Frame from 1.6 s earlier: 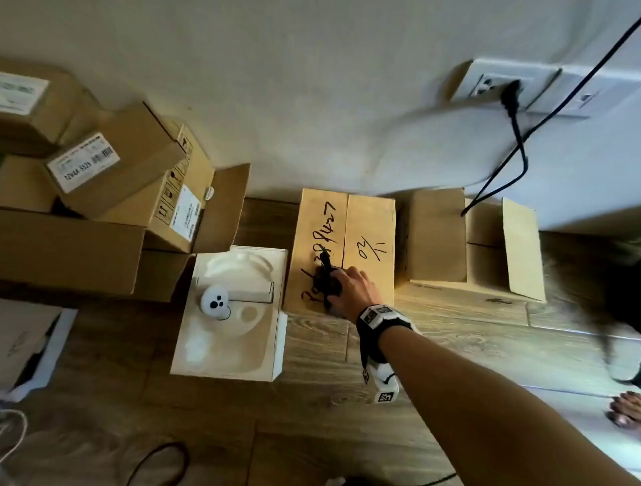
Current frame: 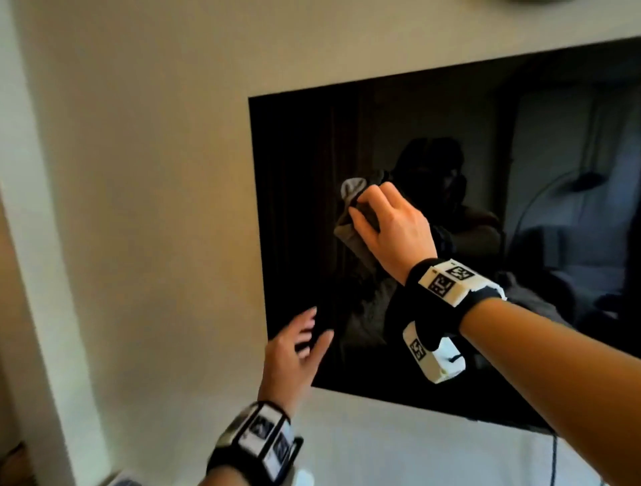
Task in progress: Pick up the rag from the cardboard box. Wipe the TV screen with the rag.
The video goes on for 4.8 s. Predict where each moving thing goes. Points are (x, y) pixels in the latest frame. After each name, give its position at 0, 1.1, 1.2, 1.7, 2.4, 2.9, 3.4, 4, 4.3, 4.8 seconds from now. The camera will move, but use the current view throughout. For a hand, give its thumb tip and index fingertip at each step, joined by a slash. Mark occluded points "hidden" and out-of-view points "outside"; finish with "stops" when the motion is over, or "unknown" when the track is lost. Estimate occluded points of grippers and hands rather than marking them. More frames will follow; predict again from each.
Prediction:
dark gray rag: hidden (289, 121) (291, 115) (274, 125) (297, 126) (322, 119) (340, 116) (375, 122) (408, 109) (446, 112)

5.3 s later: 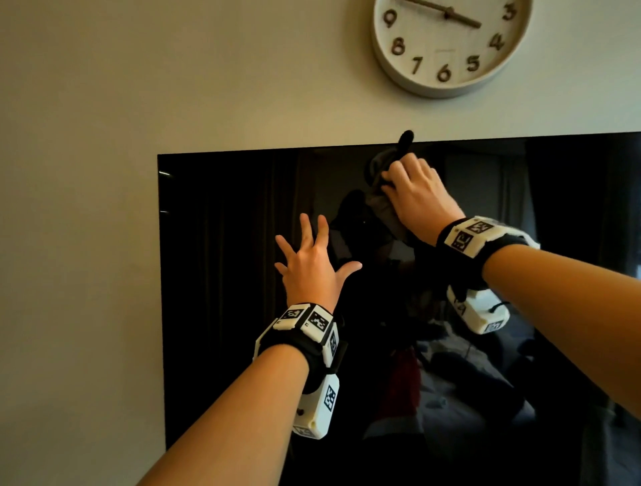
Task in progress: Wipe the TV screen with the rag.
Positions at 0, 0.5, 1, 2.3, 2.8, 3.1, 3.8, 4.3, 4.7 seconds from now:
dark gray rag: (385, 187) (412, 188) (459, 171) (548, 165) (560, 165) (572, 169) outside outside outside
left hand: (362, 261)/(321, 218) (360, 261)/(320, 220) (417, 262)/(378, 218) (517, 251)/(464, 205) (572, 244)/(511, 195) (563, 247)/(507, 199) (620, 254)/(570, 197) outside/(633, 202) outside/(626, 204)
right hand: (393, 181)/(399, 175) (417, 181)/(424, 176) (461, 171)/(468, 166) (560, 161)/(560, 146) (588, 170)/(582, 154) (601, 172)/(597, 154) outside outside outside

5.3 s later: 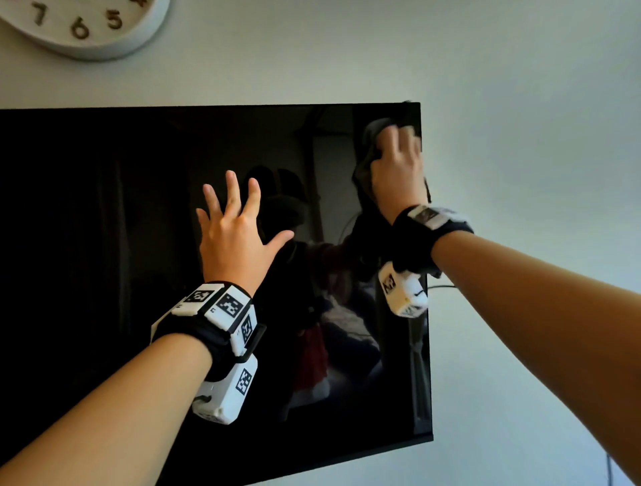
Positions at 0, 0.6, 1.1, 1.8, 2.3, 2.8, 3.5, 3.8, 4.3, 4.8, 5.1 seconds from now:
dark gray rag: (373, 157) (380, 193) (401, 203) (334, 227) (328, 222) (302, 231) (228, 243) (223, 241) (224, 236) (104, 276) (67, 280)
left hand: (289, 232)/(250, 184) (325, 273)/(289, 209) (322, 274)/(289, 212) (276, 290)/(244, 230) (266, 296)/(240, 236) (224, 302)/(196, 237) (168, 316)/(135, 251) (168, 316)/(137, 251) (112, 324)/(79, 257) (0, 355)/outside (4, 352)/outside
right hand: (386, 167)/(384, 149) (391, 207)/(390, 193) (398, 225)/(397, 212) (346, 241)/(346, 231) (332, 237)/(332, 225) (311, 244)/(310, 233) (234, 263)/(236, 249) (232, 259)/(234, 247) (230, 252)/(234, 239) (113, 291)/(122, 275) (75, 296)/(84, 281)

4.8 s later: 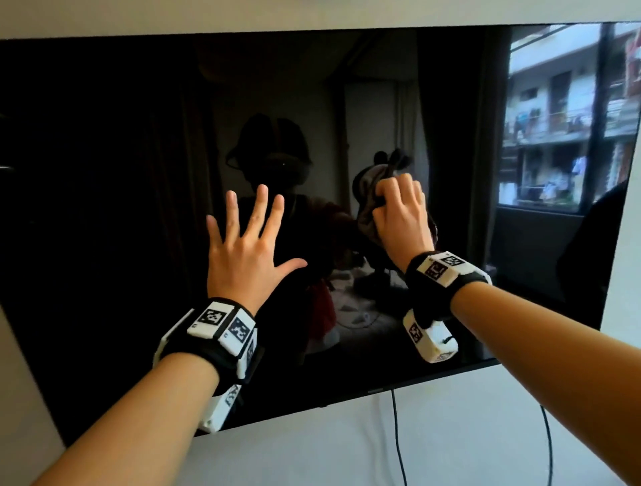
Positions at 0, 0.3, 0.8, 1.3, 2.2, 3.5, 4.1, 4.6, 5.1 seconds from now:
dark gray rag: (374, 195) (345, 199) (354, 183) (262, 209) (222, 201) (84, 232) (21, 245) outside (15, 302)
left hand: (302, 263)/(272, 200) (303, 260)/(273, 199) (290, 260)/(266, 196) (188, 294)/(155, 225) (175, 302)/(131, 232) (117, 365)/(46, 299) (28, 356)/(16, 330) (24, 362)/(35, 336) (37, 392)/(54, 366)
right hand: (391, 207)/(387, 195) (360, 212)/(358, 200) (361, 198)/(361, 186) (276, 217)/(273, 205) (231, 217)/(232, 202) (101, 242)/(89, 229) (38, 251)/(25, 237) (9, 279)/(6, 263) (37, 313)/(30, 300)

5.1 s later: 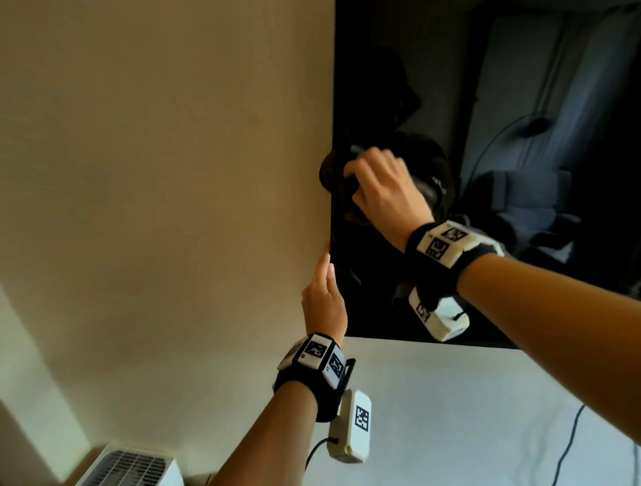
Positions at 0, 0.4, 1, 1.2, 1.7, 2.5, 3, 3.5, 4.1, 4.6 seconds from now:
dark gray rag: (342, 178) (346, 210) (371, 226) (406, 212) (437, 232) (546, 202) (599, 212) outside outside outside
left hand: (327, 266)/(328, 248) (326, 282)/(326, 263) (354, 285)/(332, 256) (382, 280)/(356, 252) (404, 275)/(366, 250) (483, 252)/(456, 219) (510, 252)/(471, 221) (612, 248)/(587, 209) (639, 259)/(622, 214) outside
right hand: (359, 193)/(351, 180) (362, 220)/(353, 208) (388, 232)/(378, 217) (421, 222)/(413, 208) (454, 238)/(446, 225) (563, 216)/(559, 195) (626, 217)/(620, 202) outside outside outside

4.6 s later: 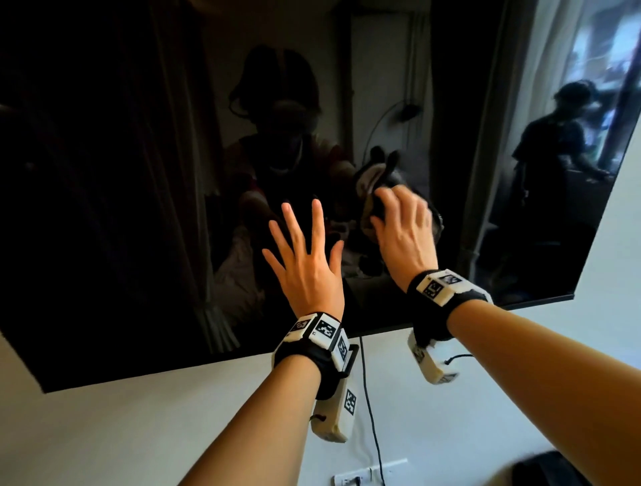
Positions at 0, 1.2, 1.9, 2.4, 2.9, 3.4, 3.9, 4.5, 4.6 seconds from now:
dark gray rag: (375, 193) (478, 179) (544, 172) (550, 190) (589, 203) (551, 251) (572, 265) (544, 276) (541, 279)
left hand: (341, 246)/(314, 208) (406, 241)/(378, 206) (465, 224)/(445, 183) (487, 231)/(474, 194) (493, 258)/(494, 211) (494, 255)/(494, 215) (467, 299)/(480, 257) (441, 306)/(457, 263) (411, 311)/(426, 268)
right hand: (380, 217)/(386, 191) (470, 204)/(489, 179) (531, 195)/(554, 171) (551, 208)/(568, 187) (576, 220)/(594, 206) (545, 267)/(559, 250) (557, 276)/(573, 266) (525, 281)/(540, 278) (523, 281)/(538, 282)

